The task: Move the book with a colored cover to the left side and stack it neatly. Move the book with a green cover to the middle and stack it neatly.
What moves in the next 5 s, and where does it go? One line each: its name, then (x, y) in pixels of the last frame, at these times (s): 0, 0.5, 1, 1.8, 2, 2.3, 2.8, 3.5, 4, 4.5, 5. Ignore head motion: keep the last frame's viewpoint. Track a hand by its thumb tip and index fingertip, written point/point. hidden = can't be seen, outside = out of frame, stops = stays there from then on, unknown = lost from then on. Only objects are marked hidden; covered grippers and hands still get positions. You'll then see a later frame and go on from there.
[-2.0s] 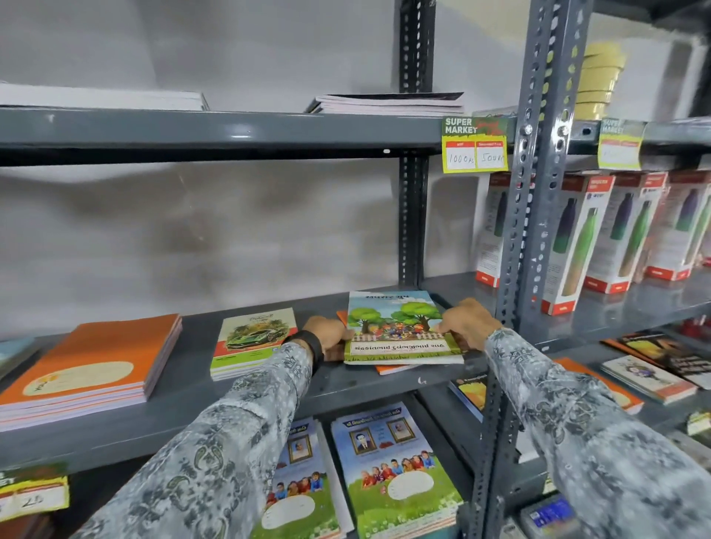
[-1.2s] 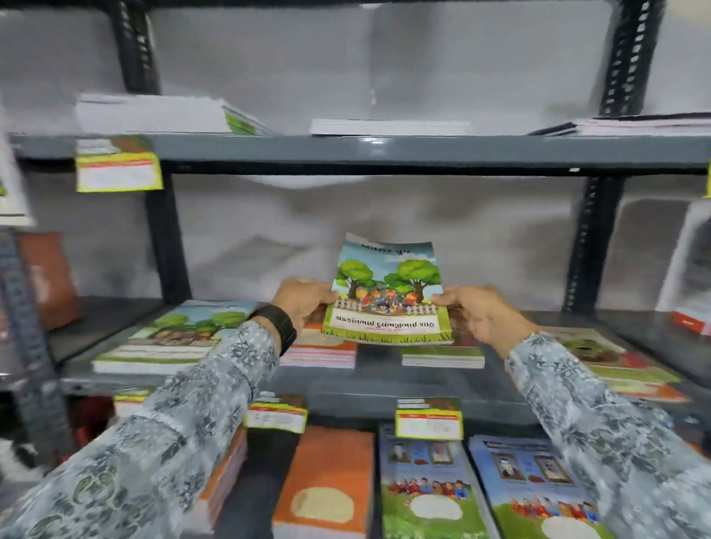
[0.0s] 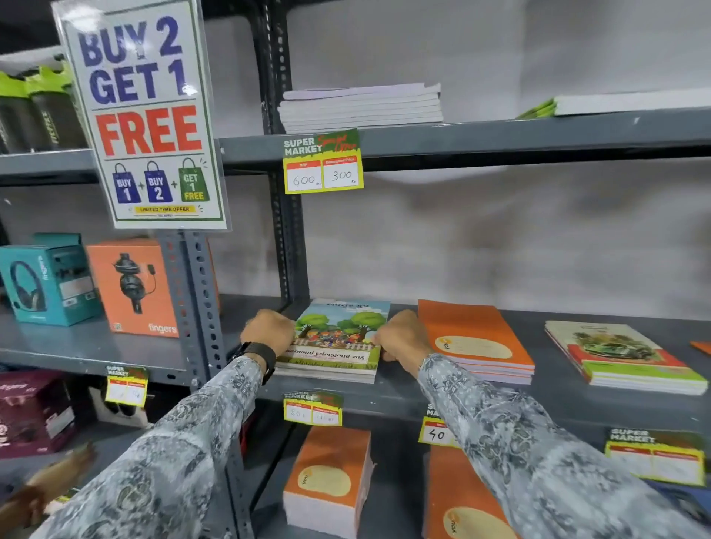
notebook with trees and children cover: (337, 331) (300, 326) stops
small green car notebook: outside outside outside outside outside (670, 324) (692, 350) stops
small green car notebook: hidden outside outside outside outside outside outside outside outside outside (642, 331)
left hand: (289, 325)/(291, 334) (564, 299)/(563, 293) outside outside (653, 320)/(662, 314) (590, 329)/(584, 326) (597, 329)/(593, 328) outside outside (688, 297)/(666, 292) (593, 317)/(587, 328)
right hand: (375, 339)/(379, 339) (607, 306)/(598, 286) outside outside outside (679, 338)/(689, 333) (692, 337)/(701, 346) outside outside outside (667, 331)/(682, 334)

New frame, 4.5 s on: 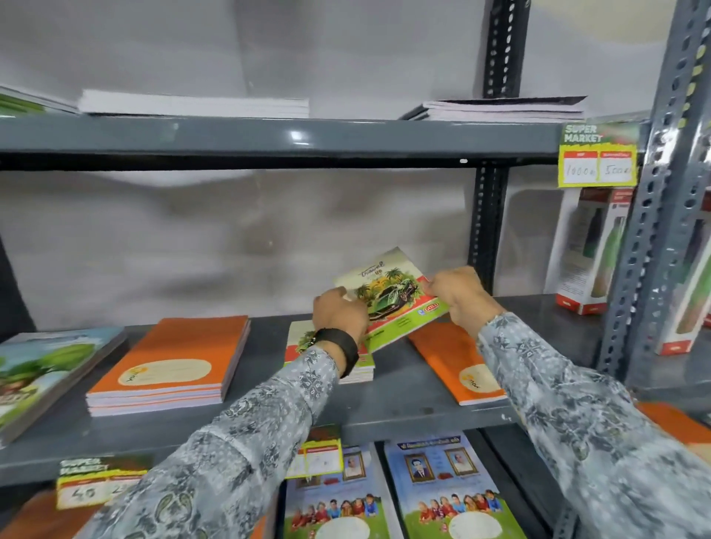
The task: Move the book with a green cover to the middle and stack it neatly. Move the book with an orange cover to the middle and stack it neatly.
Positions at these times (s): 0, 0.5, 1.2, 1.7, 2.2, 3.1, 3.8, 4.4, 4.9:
notebook with trees and children cover: (28, 376) (28, 376) (28, 376) (28, 376) (28, 376) (28, 376) (28, 376) (28, 376) outside
small green car notebook: (390, 298) (329, 330) (326, 339) stops
orange notebook: (461, 358) (461, 358) (461, 358) (502, 358) (475, 349) (159, 342) (168, 349) stops
left hand: (356, 295)/(352, 291) (298, 320)/(290, 333) (398, 314)/(396, 308) (436, 342)/(441, 340) (415, 348)/(425, 339) (139, 327)/(135, 331) (140, 335)/(137, 334) (101, 328)/(110, 340) outside
right hand: (417, 285)/(429, 287) (354, 326)/(368, 326) (448, 320)/(450, 323) (506, 352)/(516, 350) (497, 344)/(500, 340) (224, 333)/(242, 327) (215, 341)/(229, 350) (213, 327)/(227, 328) outside

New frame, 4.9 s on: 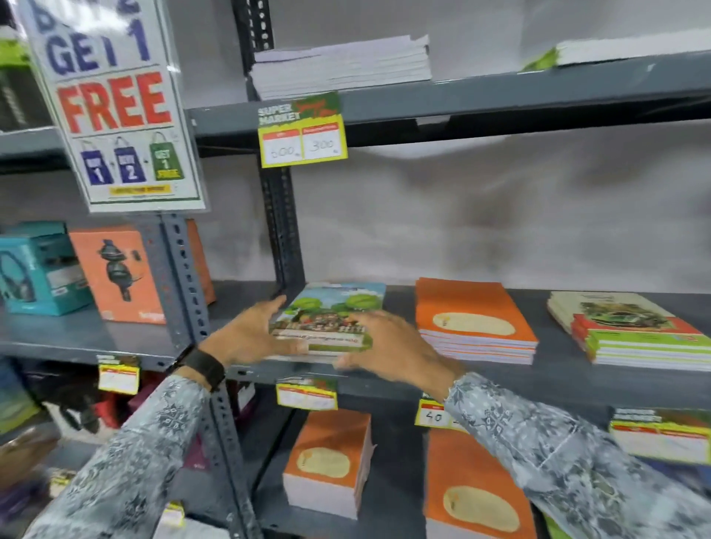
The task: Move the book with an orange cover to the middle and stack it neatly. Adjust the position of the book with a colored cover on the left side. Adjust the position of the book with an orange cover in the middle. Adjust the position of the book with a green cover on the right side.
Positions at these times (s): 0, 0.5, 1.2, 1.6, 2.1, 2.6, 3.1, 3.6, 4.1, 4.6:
left hand: (309, 347)/(285, 300) (286, 358)/(278, 327) (284, 356)/(278, 325) (415, 324)/(411, 301) (447, 339)/(434, 310) (444, 336)/(435, 309) (440, 345)/(427, 308) (448, 340)/(440, 309) (639, 338)/(609, 300) (637, 350)/(594, 319)
right hand: (334, 361)/(350, 312) (323, 353)/(342, 326) (326, 358)/(353, 327) (460, 324)/(468, 294) (504, 348)/(518, 325) (509, 347)/(517, 322) (508, 354)/(518, 322) (510, 342)/(518, 320) (702, 336)/(708, 306) (695, 355)/(679, 330)

